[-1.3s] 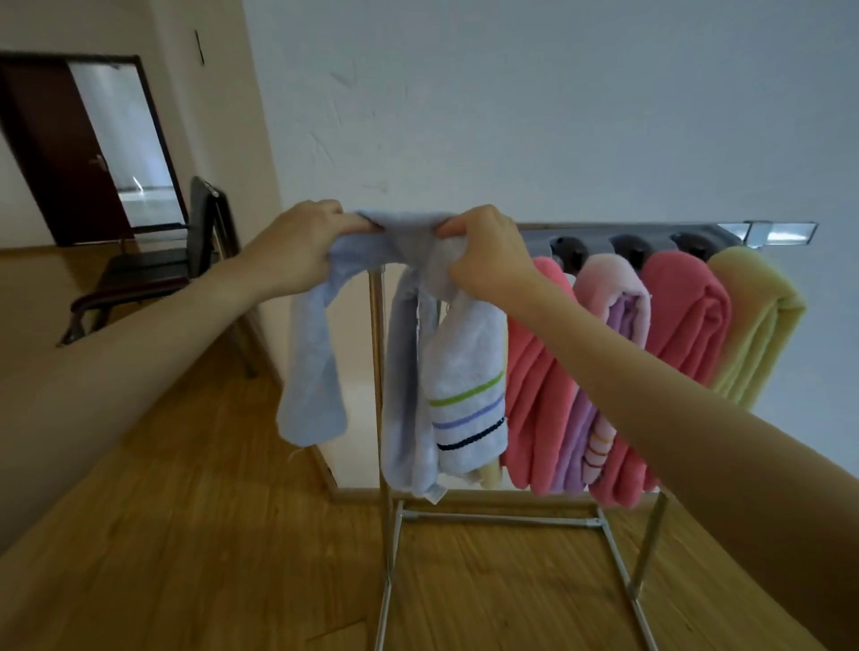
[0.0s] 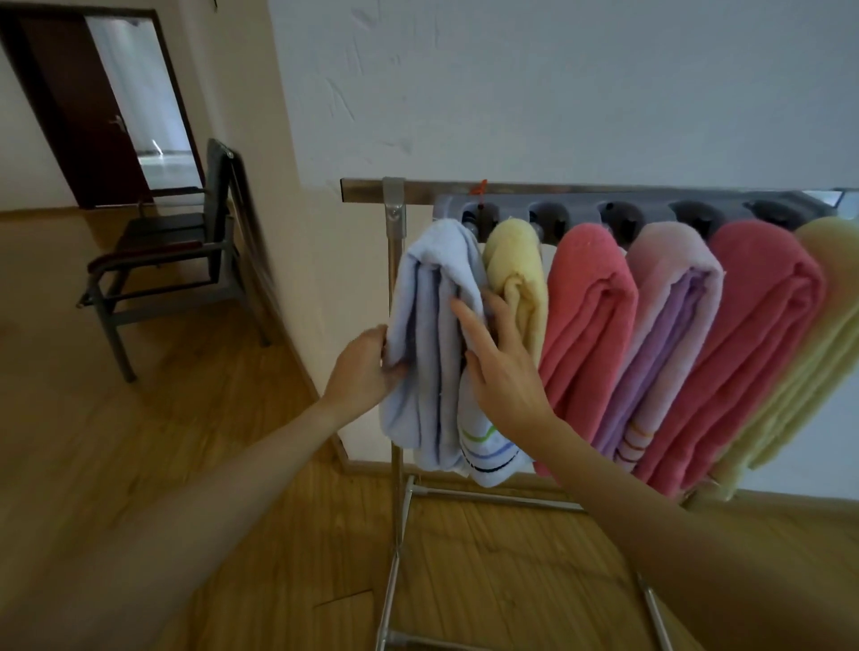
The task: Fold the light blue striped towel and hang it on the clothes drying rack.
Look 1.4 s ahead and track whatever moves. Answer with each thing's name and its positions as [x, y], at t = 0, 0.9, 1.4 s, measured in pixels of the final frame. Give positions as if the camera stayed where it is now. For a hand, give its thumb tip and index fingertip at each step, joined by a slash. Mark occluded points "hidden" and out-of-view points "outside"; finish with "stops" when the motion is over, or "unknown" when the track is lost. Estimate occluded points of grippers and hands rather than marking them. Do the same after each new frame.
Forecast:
light blue striped towel: [436, 342] [437, 334] [406, 337]
left hand: [410, 354]/[399, 340] [408, 372]/[390, 364] [354, 363]/[355, 356]
right hand: [469, 347]/[453, 297] [480, 386]/[489, 386] [437, 385]/[435, 373]

